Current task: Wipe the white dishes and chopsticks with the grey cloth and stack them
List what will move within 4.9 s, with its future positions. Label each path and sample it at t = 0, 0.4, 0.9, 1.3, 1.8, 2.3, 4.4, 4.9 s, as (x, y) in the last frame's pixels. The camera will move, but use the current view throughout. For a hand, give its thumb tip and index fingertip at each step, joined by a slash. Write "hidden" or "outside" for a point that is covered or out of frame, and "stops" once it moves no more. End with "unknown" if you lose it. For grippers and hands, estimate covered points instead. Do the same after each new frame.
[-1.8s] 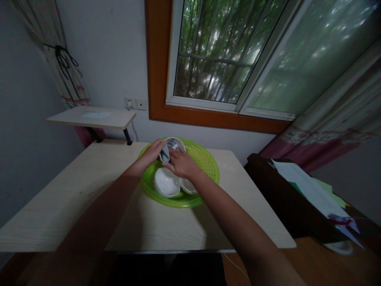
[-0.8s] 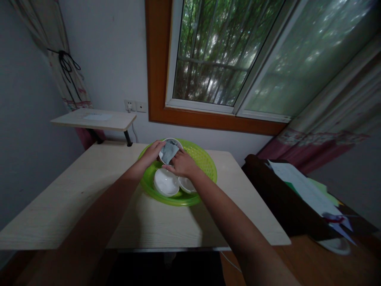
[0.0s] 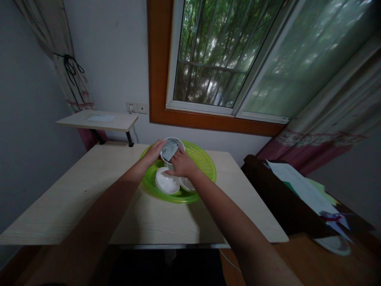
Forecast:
right hand: (165, 173)/(166, 157) (174, 163)/(174, 159) (165, 172)/(167, 158) (165, 165)/(172, 160) (165, 164)/(167, 154) (165, 165)/(169, 161) (167, 160)/(172, 156) (167, 164)/(166, 162)

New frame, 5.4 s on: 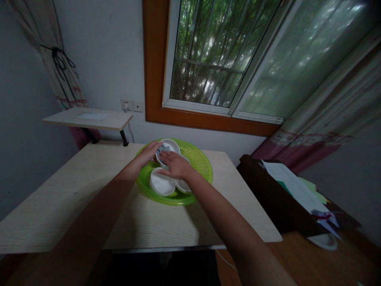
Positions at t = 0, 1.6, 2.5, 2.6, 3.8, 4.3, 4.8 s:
grey cloth: (164, 150) (181, 161) (180, 157) (180, 157) (200, 146) (192, 149) (187, 150)
small white bowl: (168, 152) (159, 148) (159, 147) (159, 148) hidden hidden (163, 162)
white patterned plate: hidden (173, 164) (172, 160) (172, 159) (191, 145) (182, 148) (175, 149)
left hand: (163, 144)/(164, 146) (153, 142)/(151, 140) stops
right hand: (159, 173)/(159, 156) (187, 159)/(186, 156) unknown

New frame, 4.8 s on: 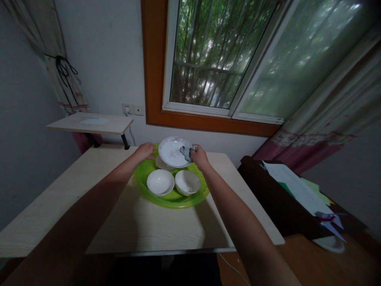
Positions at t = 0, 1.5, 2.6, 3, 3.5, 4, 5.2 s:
grey cloth: (187, 153) (177, 153) (175, 157) (164, 159) (167, 153) (168, 159) (167, 152)
white patterned plate: (176, 152) hidden (166, 158) (165, 154) (167, 163) (164, 156) (167, 161)
right hand: (192, 151)/(190, 147) (180, 150)/(180, 147) (168, 161)/(172, 160) (166, 169)/(159, 167) (163, 166)/(162, 155) (170, 161)/(175, 164) (166, 161)/(169, 153)

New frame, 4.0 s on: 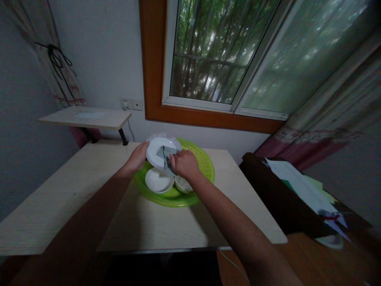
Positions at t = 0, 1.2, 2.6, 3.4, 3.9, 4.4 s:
grey cloth: (167, 155) (167, 148) (168, 154) (156, 165) (163, 152) (170, 154)
left hand: (151, 142)/(154, 145) (157, 145)/(161, 146) (150, 142)/(154, 145) (157, 145)/(160, 147) (158, 145)/(162, 147) unknown
right hand: (170, 157)/(174, 161) (165, 157)/(168, 149) (165, 163)/(170, 152) (158, 170)/(154, 158) (165, 159)/(164, 147) (173, 158)/(174, 154)

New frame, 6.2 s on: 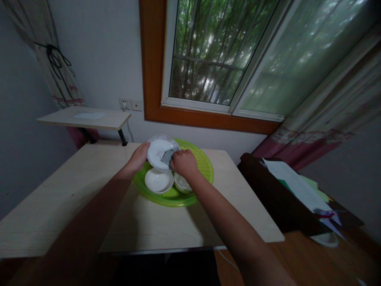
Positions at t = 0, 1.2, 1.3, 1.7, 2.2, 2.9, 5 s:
grey cloth: (168, 156) (157, 158) (158, 158) (154, 156) (162, 149) (171, 154) (159, 160)
left hand: (151, 142)/(153, 145) (150, 142)/(153, 144) (149, 142)/(153, 144) (151, 143)/(155, 145) (157, 145)/(162, 145) (148, 142)/(152, 144) (151, 142)/(154, 144)
right hand: (173, 160)/(174, 159) (162, 170)/(158, 154) (165, 168)/(160, 159) (160, 174)/(154, 167) (158, 165)/(155, 153) (168, 158)/(175, 163) (163, 167)/(157, 165)

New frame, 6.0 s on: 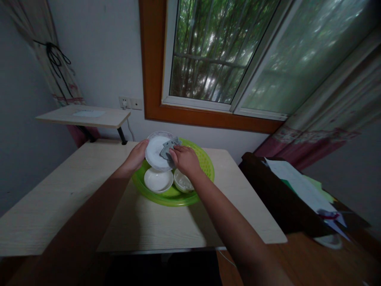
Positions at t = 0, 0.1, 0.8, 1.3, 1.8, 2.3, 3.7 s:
grey cloth: (169, 149) (170, 153) (152, 158) (158, 153) (173, 149) (165, 156) (171, 147)
white patterned plate: (161, 151) (162, 151) (166, 151) (166, 158) (164, 153) (161, 149) hidden
right hand: (170, 152)/(171, 152) (170, 152)/(173, 156) (159, 170)/(151, 163) (163, 163)/(156, 154) (178, 153)/(175, 148) (167, 160)/(170, 163) (174, 151)/(173, 141)

